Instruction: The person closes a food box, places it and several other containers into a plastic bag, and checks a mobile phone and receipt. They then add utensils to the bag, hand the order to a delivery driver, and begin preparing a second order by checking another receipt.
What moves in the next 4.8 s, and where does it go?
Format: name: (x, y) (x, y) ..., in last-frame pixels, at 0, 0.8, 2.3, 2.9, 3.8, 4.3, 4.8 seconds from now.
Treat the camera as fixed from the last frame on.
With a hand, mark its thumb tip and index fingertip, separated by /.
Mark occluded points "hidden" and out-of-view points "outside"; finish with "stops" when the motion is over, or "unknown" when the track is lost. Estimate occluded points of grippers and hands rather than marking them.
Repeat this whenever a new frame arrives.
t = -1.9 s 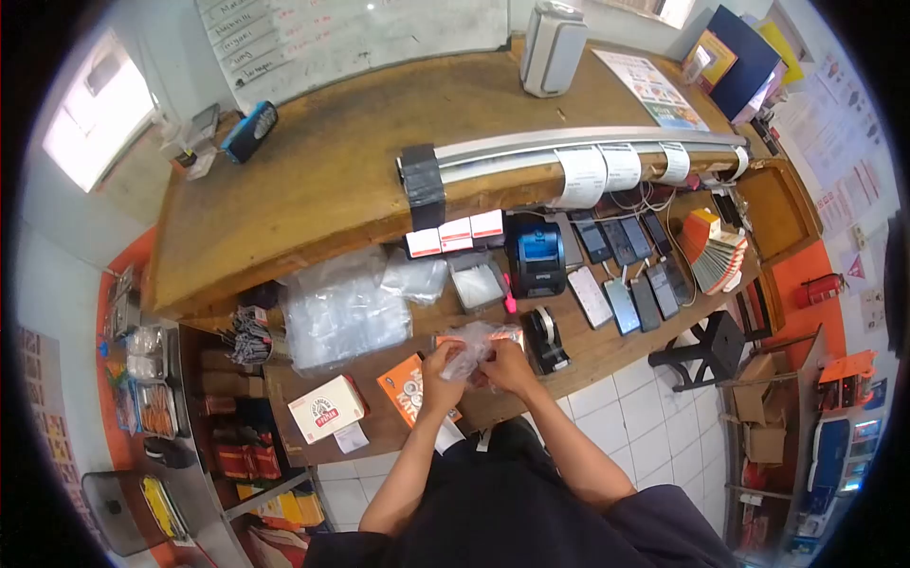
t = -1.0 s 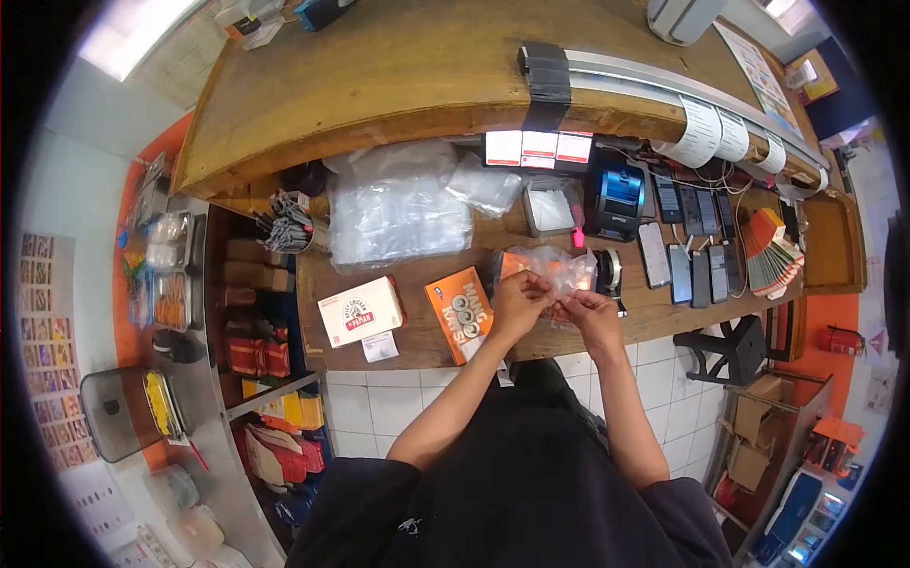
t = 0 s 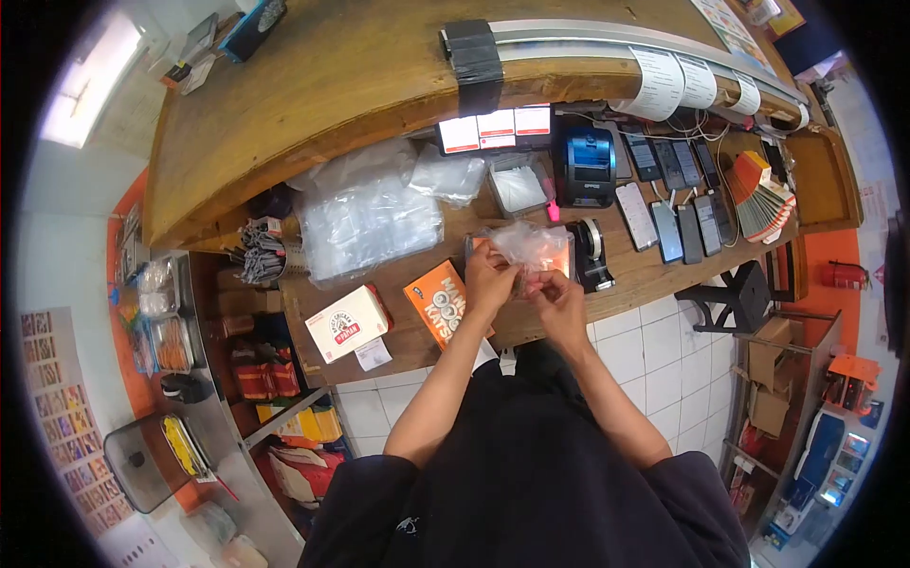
white printed receipt: hidden hidden hidden hidden (687, 237) (617, 332) (600, 326)
left hand: (521, 258)/(511, 247) (460, 188)/(458, 150) (455, 330)/(437, 314) (510, 399)/(483, 385) (697, 226)/(684, 218) (618, 310)/(614, 310) (612, 308)/(604, 299)
right hand: (529, 288)/(527, 280) (577, 327)/(573, 323) (759, 114)/(751, 113) unknown

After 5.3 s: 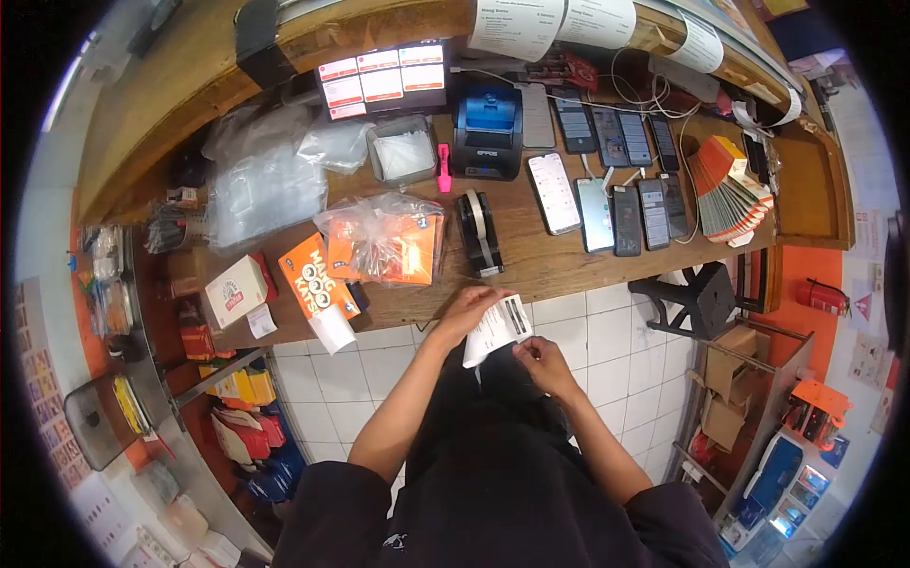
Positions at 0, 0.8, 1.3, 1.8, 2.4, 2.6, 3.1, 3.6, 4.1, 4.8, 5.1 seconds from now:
clear plastic bag packed with orange food boxes: (384, 243) (386, 236) (375, 171) hidden outside outside hidden hidden hidden hidden hidden
orange Mang Katsu food box: (317, 280) (317, 280) (317, 280) (317, 280) (334, 268) (346, 257) stops
white printed receipt: (496, 329) (373, 278) (449, 227) hidden outside hidden hidden hidden hidden hidden hidden
clear plastic carrier bag: hidden hidden hidden hidden hidden hidden (263, 194) (170, 297) (186, 381) (275, 352) (243, 341)
small white order slip: (333, 329) (333, 329) (333, 329) (333, 329) (371, 289) (378, 241) stops
left hand: (502, 295)/(512, 295) (337, 261)/(319, 236) (260, 306)/(237, 289) (264, 324)/(252, 321) (332, 301)/(333, 305) (266, 228)/(266, 225) (254, 169)/(258, 164) (178, 269)/(185, 236) (106, 359)/(138, 349) (275, 416)/(267, 396) (199, 363)/(191, 358)
right hand: (515, 350)/(519, 355) (421, 262)/(437, 250) (509, 93)/(490, 97) unknown

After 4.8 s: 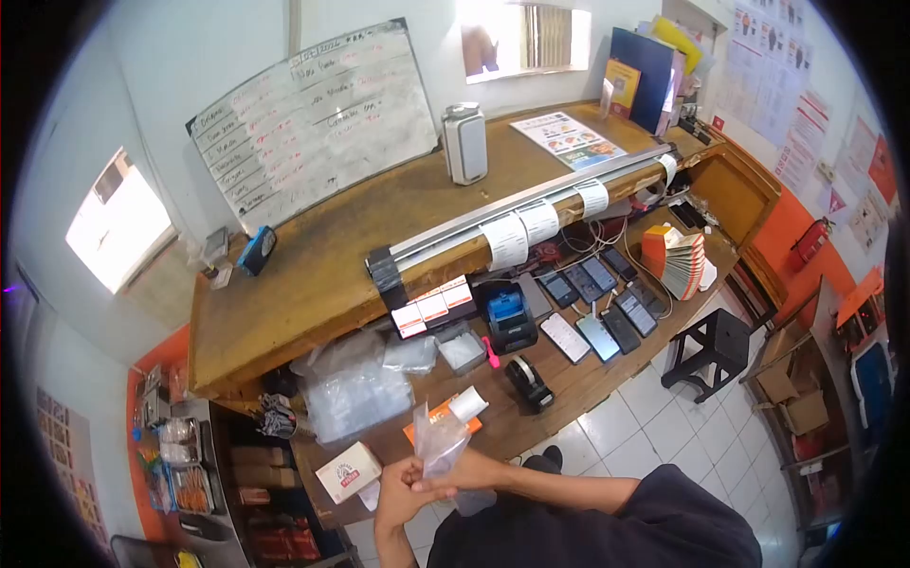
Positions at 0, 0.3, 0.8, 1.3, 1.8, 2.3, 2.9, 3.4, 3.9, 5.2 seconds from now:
orange Mang Katsu food box: (444, 423) (444, 423) (444, 423) (444, 423) (444, 423) (444, 423) (437, 429) (432, 397) (430, 437) (438, 453)
clear plastic carrier bag: (442, 444) (401, 464) (415, 447) (448, 495) (466, 497) (454, 502) (452, 500) (458, 457) (487, 410) (440, 470)
small white order slip: (468, 405) (468, 405) (468, 405) (468, 405) (464, 402) (434, 418) (437, 430) (440, 400) hidden hidden
left hand: (449, 483)/(439, 475) (337, 509)/(331, 504) (398, 469)/(375, 433) (396, 523)/(379, 485) (416, 529)/(395, 493) (405, 531)/(380, 496) (405, 527)/(378, 494) (424, 490)/(395, 450) (437, 467)/(423, 430) (389, 495)/(370, 447)
right hand: (417, 488)/(420, 473) (470, 422)/(482, 423) (424, 466)/(414, 451) (469, 516)/(463, 505) (469, 399)/(473, 399) (436, 441)/(431, 433) (452, 445)/(414, 411) (450, 420)/(413, 372) (456, 460)/(433, 401) (433, 455)/(414, 440)

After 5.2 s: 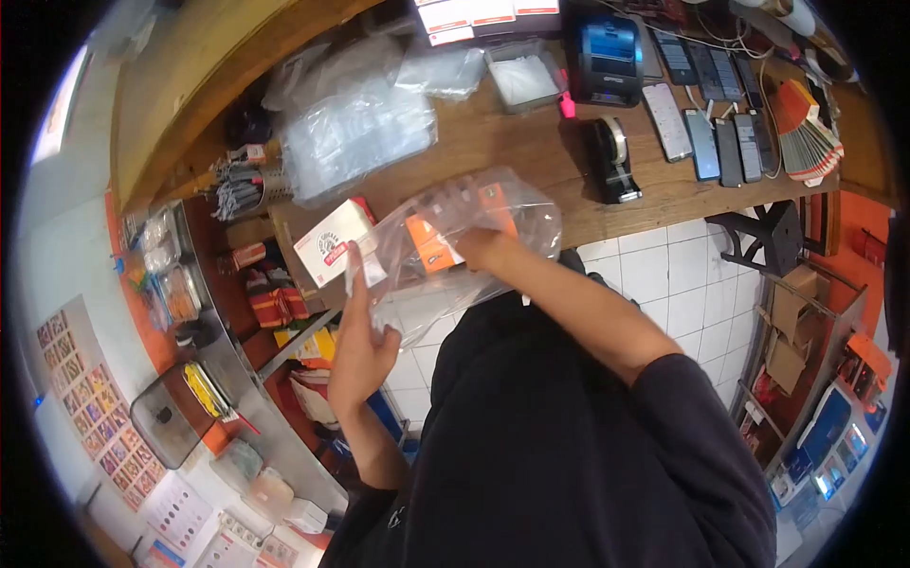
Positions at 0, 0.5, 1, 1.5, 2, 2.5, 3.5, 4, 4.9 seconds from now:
clear plastic carrier bag: (458, 253) (470, 239) (451, 249) (443, 231) (449, 250) (458, 271) stops
bunch of wrapped black spoons: hidden hidden hidden hidden hidden hidden (411, 113) (393, 163) (338, 50)
left hand: (382, 331)/(353, 250) (378, 318)/(344, 250) (358, 320)/(357, 276) (297, 235)/(295, 202) (391, 33)/(384, 17) outside (390, 173)/(394, 160) (360, 151)/(347, 114) (270, 198)/(264, 199)
right hand: (452, 231)/(428, 204) (529, 239)/(505, 210) (536, 217)/(518, 183) (537, 240)/(528, 199) (594, 280)/(595, 257) (607, 291)/(610, 275) (397, 135)/(403, 111) (401, 148)/(394, 134) (333, 74)/(372, 50)

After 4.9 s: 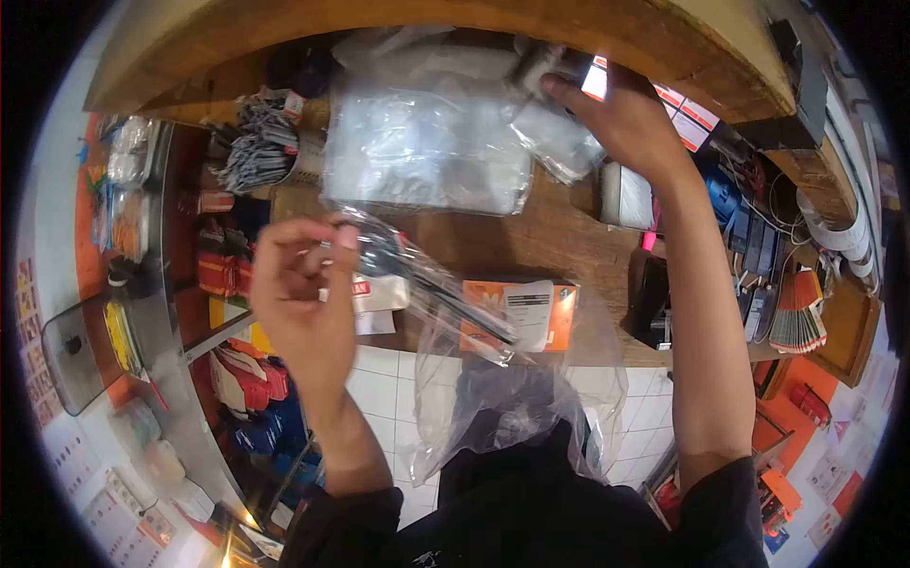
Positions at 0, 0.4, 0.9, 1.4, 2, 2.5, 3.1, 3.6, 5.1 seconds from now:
orange Mang Katsu food box: (518, 315) (518, 315) (518, 315) (521, 330) (529, 311) (521, 303) (553, 306) (559, 302) (562, 308)
clear plastic carrier bag: (518, 381) (518, 381) (521, 367) (528, 355) (496, 336) (491, 312) (541, 312) (547, 328) (560, 336)
small white order slip: (528, 314) (528, 314) (528, 314) (525, 327) (519, 309) (516, 298) (556, 310) hidden (575, 307)
single wrapped black spoon: (419, 280) (627, 408) (520, 328) hidden hidden hidden hidden hidden hidden
left hand: (353, 231)/(340, 227) (423, 426)/(431, 398) (408, 410)/(403, 391) (467, 378)/(417, 302) (528, 338)/(517, 303) (507, 298)/(509, 288) (556, 330)/(550, 319) (515, 335)/(526, 316) (557, 360)/(545, 330)
right hand: (540, 105)/(572, 99) (524, 432)/(503, 414) (566, 399)/(576, 388) (583, 388)/(603, 322) (499, 368)/(499, 321) (625, 197)/(629, 192) (647, 287)/(646, 266) (581, 342)/(578, 334) (571, 361)/(567, 355)

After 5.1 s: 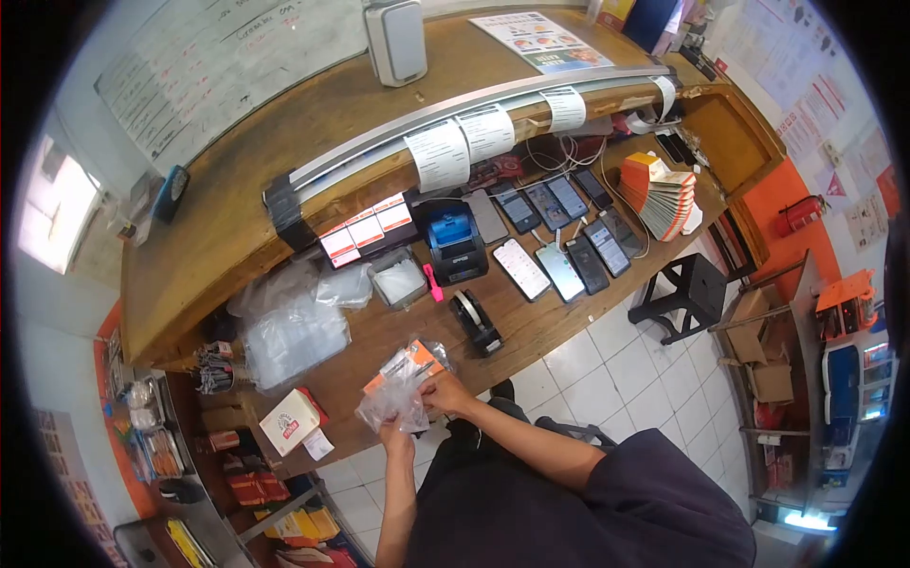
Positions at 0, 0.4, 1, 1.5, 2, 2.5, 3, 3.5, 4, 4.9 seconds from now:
orange Mang Katsu food box: (407, 375) (406, 374) (404, 371) (396, 374) (396, 374) (396, 374) (396, 374) (396, 374) (374, 385) (202, 207)
white printed receipt: (488, 132) (488, 132) (488, 132) (488, 153) (518, 369) (499, 379) (514, 377) (402, 402) (363, 416) (190, 221)
clear plastic carrier bag: (401, 390) (402, 389) (386, 376) (383, 372) (383, 372) (383, 372) (383, 372) (383, 372) (354, 395) (196, 204)
left hand: (407, 405)/(393, 393) (408, 406)/(395, 395) (381, 383)/(375, 381) (433, 401)/(427, 395) (518, 374)/(511, 362) (504, 369)/(501, 360) (500, 362)/(506, 363) (391, 416)/(388, 411) (362, 420)/(351, 413) (295, 322)/(290, 317)
right hand: (416, 401)/(414, 399) (412, 397)/(411, 395) (414, 418)/(410, 417) (513, 176)/(515, 164) (525, 362)/(519, 351) (494, 345)/(496, 348) (534, 393)/(540, 397) (436, 387)/(436, 382) (369, 392)/(363, 378) (190, 198)/(208, 168)

